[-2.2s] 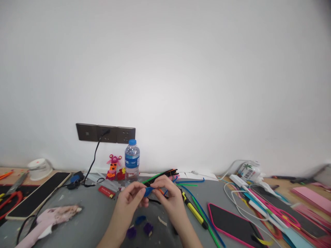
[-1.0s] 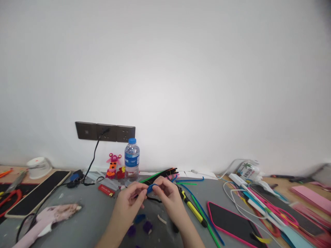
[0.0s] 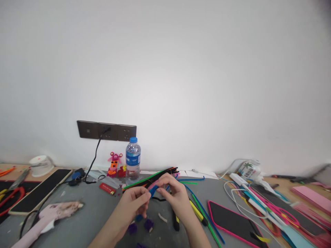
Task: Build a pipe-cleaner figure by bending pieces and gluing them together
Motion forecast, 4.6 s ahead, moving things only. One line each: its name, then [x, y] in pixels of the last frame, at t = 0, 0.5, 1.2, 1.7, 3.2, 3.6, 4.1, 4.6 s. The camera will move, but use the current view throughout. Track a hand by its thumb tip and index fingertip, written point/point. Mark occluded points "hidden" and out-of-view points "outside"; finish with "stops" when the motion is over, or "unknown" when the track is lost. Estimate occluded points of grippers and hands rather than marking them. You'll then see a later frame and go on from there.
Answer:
blue leaf-shaped pipe-cleaner piece: [153, 190] [153, 192] [150, 190] [148, 193] [150, 198] [153, 196] [155, 194] [153, 193]
left hand: [154, 191]/[148, 200] [155, 195]/[150, 199] [152, 192]/[151, 194] [153, 192]/[152, 194] [153, 200]/[152, 195] [149, 194]/[153, 192] [149, 194]/[155, 192] [150, 194]/[151, 199]
right hand: [156, 187]/[156, 188] [155, 185]/[157, 193] [153, 190]/[152, 189] [152, 191]/[154, 193] [151, 192]/[154, 194] [155, 188]/[157, 196] [157, 186]/[158, 194] [156, 186]/[157, 193]

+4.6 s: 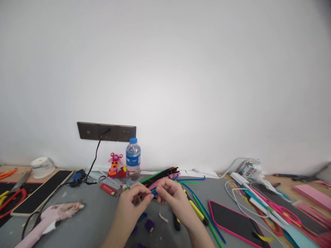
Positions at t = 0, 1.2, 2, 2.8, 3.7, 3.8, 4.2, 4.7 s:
blue leaf-shaped pipe-cleaner piece: [154, 193] [152, 193] [151, 197] [150, 207] [148, 203] [149, 198] [153, 189] [151, 191]
left hand: [151, 194]/[152, 199] [153, 191]/[149, 199] [152, 194]/[143, 204] [155, 194]/[148, 205] [152, 189]/[145, 201] [152, 188]/[146, 200] [148, 185]/[152, 190] [152, 189]/[149, 191]
right hand: [156, 186]/[158, 193] [153, 191]/[153, 190] [153, 198]/[156, 192] [154, 200]/[154, 197] [151, 192]/[149, 194] [152, 189]/[150, 191] [159, 183]/[157, 186] [155, 187]/[152, 184]

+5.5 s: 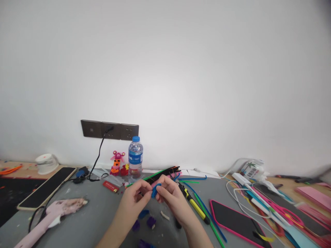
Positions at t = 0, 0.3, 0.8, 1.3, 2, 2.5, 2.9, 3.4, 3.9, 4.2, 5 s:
blue leaf-shaped pipe-cleaner piece: [155, 191] [155, 190] [157, 199] [158, 202] [159, 197] [156, 194] [156, 188] [154, 185] [154, 184] [154, 185] [152, 186]
left hand: [152, 192]/[152, 194] [152, 192]/[152, 194] [159, 204]/[154, 206] [158, 206]/[154, 208] [154, 201]/[155, 204] [155, 195]/[153, 201] [154, 194]/[155, 192] [154, 187]/[152, 190] [149, 183]/[149, 183] [147, 183]/[148, 181] [150, 188]/[150, 186]
right hand: [156, 185]/[157, 190] [156, 184]/[157, 189] [157, 193]/[157, 196] [157, 195]/[157, 198] [158, 191]/[162, 194] [158, 188]/[162, 192] [159, 181]/[162, 188] [157, 182]/[159, 188] [160, 177]/[161, 185] [159, 178]/[162, 186] [158, 180]/[159, 188]

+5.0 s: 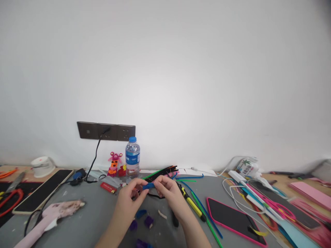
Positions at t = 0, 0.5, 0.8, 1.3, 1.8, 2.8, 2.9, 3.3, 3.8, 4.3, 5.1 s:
blue leaf-shaped pipe-cleaner piece: [148, 186] [147, 184] [149, 185] [151, 186] [157, 195] [150, 212] stops
purple, orange and blue pipe-cleaner figure: [145, 245] [145, 245] [145, 245] [145, 245] [145, 245] [145, 245] outside outside [141, 188] [130, 170] [132, 177]
left hand: [147, 188]/[147, 186] [147, 187]/[146, 188] [148, 187]/[148, 189] [150, 190]/[149, 195] [145, 187]/[146, 194] outside outside outside [135, 196]/[145, 194] [132, 175]/[134, 170] [138, 184]/[135, 180]
right hand: [154, 180]/[156, 188] [152, 183]/[153, 189] [153, 183]/[155, 190] [153, 183]/[153, 185] [154, 186]/[157, 188] [154, 185]/[152, 187] [155, 183]/[153, 185] [154, 185]/[151, 185] [159, 178]/[158, 178] [169, 172]/[164, 179] outside/[46, 233]

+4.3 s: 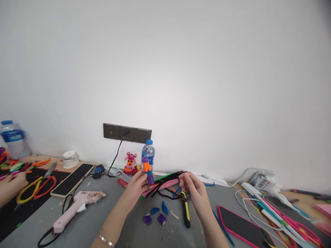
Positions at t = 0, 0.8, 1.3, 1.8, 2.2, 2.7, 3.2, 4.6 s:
purple, orange and blue pipe-cleaner figure: [147, 168] [146, 175] [147, 176] [149, 176] [149, 174] [157, 180] [151, 170] [157, 170]
pink hot glue gun: [82, 199] [82, 199] [82, 199] [82, 199] [83, 202] [103, 173] [172, 162] [174, 180]
left hand: [150, 173]/[150, 169] [154, 182]/[150, 179] [152, 184]/[147, 181] [153, 183]/[150, 179] [152, 180]/[151, 175] [159, 186]/[160, 179] [149, 174]/[150, 169] [153, 176]/[153, 170]
right hand: [184, 174]/[179, 180] [72, 232]/[78, 213] [69, 220]/[69, 210] outside/[57, 230] outside/[63, 235] [102, 210]/[94, 195] [164, 187]/[162, 166] [172, 188]/[164, 196]

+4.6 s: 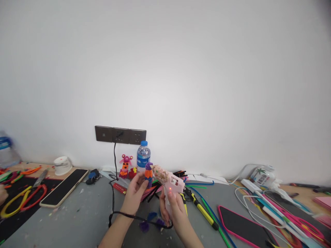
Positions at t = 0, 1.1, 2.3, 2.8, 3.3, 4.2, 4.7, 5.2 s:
purple, orange and blue pipe-cleaner figure: [149, 174] [148, 173] [146, 177] [149, 179] [156, 187] [146, 183] [144, 181] [141, 179]
pink hot glue gun: [171, 183] [171, 183] [176, 178] [176, 178] [170, 176] [161, 171] [159, 168] [157, 166]
left hand: [149, 179]/[149, 172] [148, 179]/[146, 172] [149, 187]/[153, 178] [156, 188]/[160, 187] [164, 198]/[168, 197] [153, 193]/[159, 193] unknown
right hand: [169, 192]/[160, 200] [168, 191]/[165, 210] [175, 187]/[166, 190] [174, 184]/[166, 178] unknown

